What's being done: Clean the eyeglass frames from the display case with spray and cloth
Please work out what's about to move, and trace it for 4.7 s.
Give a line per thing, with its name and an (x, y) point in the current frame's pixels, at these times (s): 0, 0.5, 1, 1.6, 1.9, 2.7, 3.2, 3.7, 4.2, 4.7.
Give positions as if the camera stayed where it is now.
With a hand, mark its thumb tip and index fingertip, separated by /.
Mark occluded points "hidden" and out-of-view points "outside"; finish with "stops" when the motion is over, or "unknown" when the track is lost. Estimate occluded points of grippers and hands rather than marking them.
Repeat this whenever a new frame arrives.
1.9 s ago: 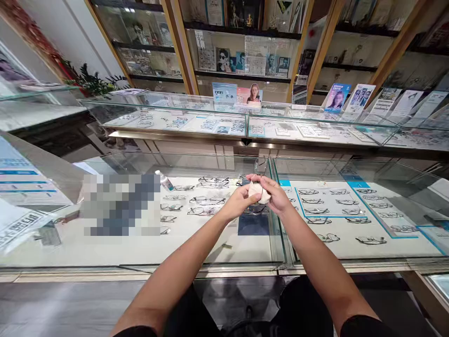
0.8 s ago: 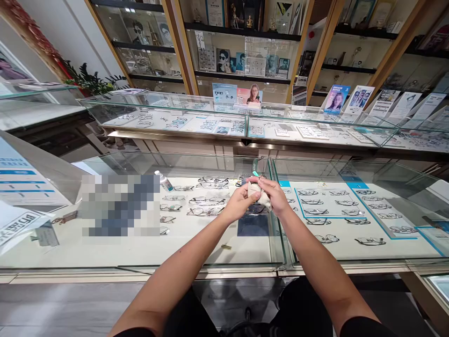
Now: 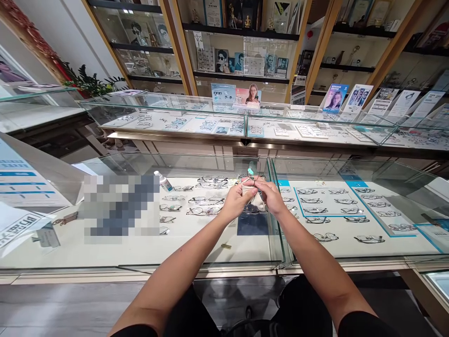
thin dark metal eyeglasses: (251, 179) (252, 185) (251, 178) (252, 183) (250, 179) (253, 182) (251, 181) (269, 168) (254, 152) (260, 156)
cream cleaning cloth: (254, 197) (258, 195) (251, 199) (257, 194) (250, 196) (256, 193) (249, 197) (228, 182) (228, 170) (231, 170)
left hand: (258, 188)/(256, 191) (257, 188)/(260, 189) (256, 185)/(256, 186) (259, 191)/(261, 184) (261, 190)/(256, 186) (259, 191)/(260, 185) (251, 183)/(258, 186) (236, 176)/(235, 186) (242, 157)/(242, 159) (263, 169)/(253, 136)
right hand: (255, 182)/(243, 187) (257, 179)/(250, 184) (253, 182)/(251, 187) (258, 178)/(255, 181) (254, 181)/(249, 184) (258, 179)/(255, 182) (253, 183)/(251, 186) (273, 168)/(271, 172) (266, 157)/(269, 164) (271, 159)/(275, 170)

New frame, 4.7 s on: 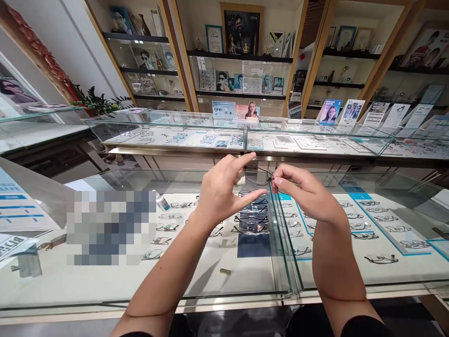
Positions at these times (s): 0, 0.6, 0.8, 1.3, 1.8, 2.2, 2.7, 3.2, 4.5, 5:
thin dark metal eyeglasses: (262, 176) (265, 182) (264, 182) (253, 162) (255, 161) (255, 160) (254, 156) (253, 154) (254, 156) (250, 160)
cream cleaning cloth: (232, 190) (238, 191) (236, 189) (204, 174) (204, 174) (204, 178) (204, 175) (206, 170) (206, 172) (205, 181)
left hand: (266, 190)/(254, 156) (266, 195)/(256, 171) (265, 193)/(252, 171) (246, 172)/(224, 155) (246, 172)/(226, 153) (248, 175)/(225, 153) (245, 170)/(218, 150) (243, 167)/(219, 148) (240, 163)/(221, 148) (247, 173)/(220, 152)
right hand: (274, 179)/(278, 191) (277, 183)/(279, 196) (277, 180)/(278, 192) (276, 176)/(282, 156) (277, 172)/(281, 150) (277, 172)/(282, 151) (281, 171)/(283, 150) (279, 170)/(281, 148) (279, 170)/(280, 149) (275, 171)/(274, 151)

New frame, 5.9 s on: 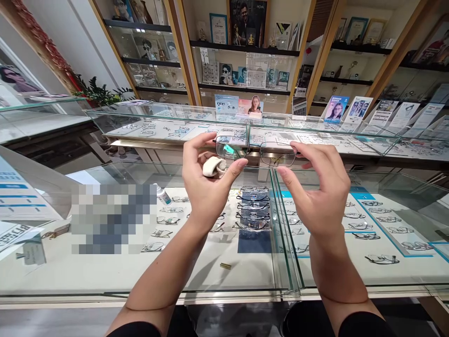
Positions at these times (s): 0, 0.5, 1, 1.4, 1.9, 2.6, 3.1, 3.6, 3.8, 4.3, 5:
cream cleaning cloth: (213, 167) (215, 167) (214, 166) (211, 170) (210, 168) (210, 166) (211, 176) (211, 175) (211, 176) (211, 179) (210, 182)
left hand: (252, 165)/(215, 136) (250, 165)/(214, 142) (250, 166)/(212, 142) (249, 166)/(206, 142) (247, 162)/(206, 141) (246, 160)/(207, 139) (251, 167)/(202, 145) (252, 171)/(200, 146) (252, 172)/(200, 146) (252, 174)/(200, 150) (250, 171)/(197, 151)
right hand: (283, 168)/(287, 146) (282, 169)/(288, 145) (287, 168)/(290, 145) (303, 161)/(292, 148) (303, 159)/(293, 150) (302, 160)/(291, 147) (299, 160)/(290, 146) (299, 160)/(290, 146) (299, 159)/(290, 147) (299, 161)/(292, 148) (295, 157)/(286, 149)

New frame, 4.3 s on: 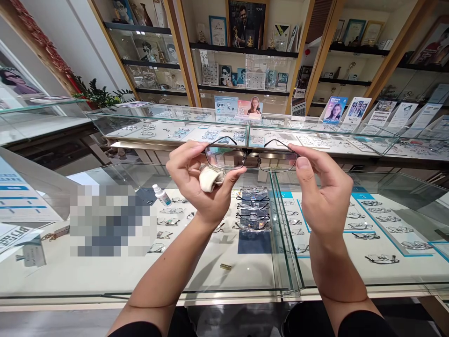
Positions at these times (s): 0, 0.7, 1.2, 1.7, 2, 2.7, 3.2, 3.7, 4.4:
cream cleaning cloth: (210, 179) (210, 182) (210, 178) (209, 177) (216, 174) (215, 173) (228, 175) (230, 177) (239, 185)
left hand: (251, 174)/(200, 151) (249, 172)/(197, 151) (250, 171)/(201, 148) (240, 165)/(203, 147) (249, 172)/(212, 146) (252, 168)/(213, 138) (265, 183)/(243, 140) (266, 182)/(247, 143) (264, 175)/(264, 175)
right hand: (298, 161)/(290, 148) (294, 157)/(285, 149) (292, 157)/(285, 148) (292, 162)/(284, 148) (298, 161)/(285, 150) (290, 157)/(278, 152) (268, 170)/(263, 173) (267, 173)/(266, 177) (271, 165)/(266, 167)

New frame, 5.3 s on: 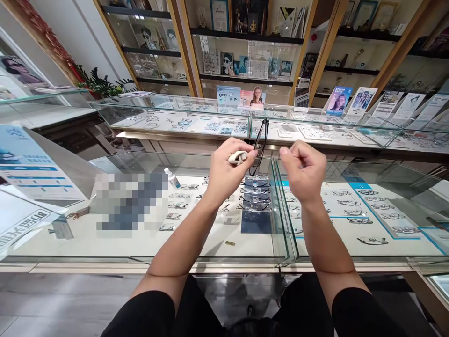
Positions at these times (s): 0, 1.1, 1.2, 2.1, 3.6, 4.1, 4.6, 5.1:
thin dark metal eyeglasses: (260, 148) (218, 187) (217, 187) (213, 197) stops
cream cleaning cloth: (238, 157) (210, 186) (211, 188) (212, 185) (238, 177) (241, 184) stops
clear plastic eyeglasses: hidden hidden hidden (220, 188) (249, 179) (254, 179) (256, 178) (258, 177)
left hand: (260, 152)/(256, 156) (210, 189)/(214, 190) (211, 191)/(215, 192) (214, 189)/(216, 188) (249, 176)/(247, 179) (258, 181)/(250, 184) (256, 179)/(252, 183) (256, 183)/(252, 186)
right hand: (282, 148)/(296, 173) (283, 172)/(293, 181) (281, 172)/(293, 181) (280, 173)/(292, 183) (267, 173)/(280, 184) (254, 183)/(258, 186) (265, 177)/(267, 180) (281, 168)/(281, 167)

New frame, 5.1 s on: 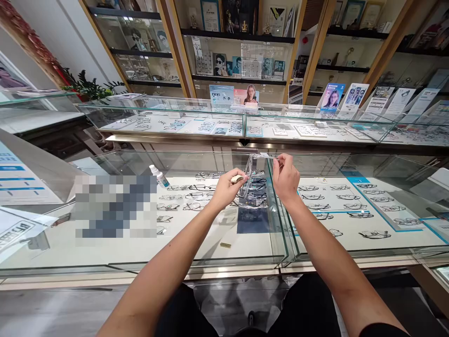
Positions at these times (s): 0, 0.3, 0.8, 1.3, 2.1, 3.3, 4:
cream cleaning cloth: (236, 179) (234, 178) (237, 180) (219, 171) (236, 175) (240, 205) (240, 205)
clear plastic eyeglasses: (252, 171) (251, 173) (253, 176) (245, 157) (258, 164) (273, 156) (278, 152)
small white spray bottle: (160, 177) (160, 177) (160, 177) (160, 177) (160, 177) (157, 175) (168, 160)
left hand: (250, 177)/(246, 181) (249, 175)/(245, 180) (252, 177)/(247, 182) (232, 163)/(229, 169) (245, 176)/(240, 169) (165, 175)/(140, 174) (172, 150)/(176, 158)
right hand: (276, 160)/(276, 160) (259, 169)/(263, 171) (257, 174)/(257, 169) (259, 172)/(259, 177) (247, 178)/(244, 170) (263, 168)/(260, 162) (267, 164)/(263, 164)

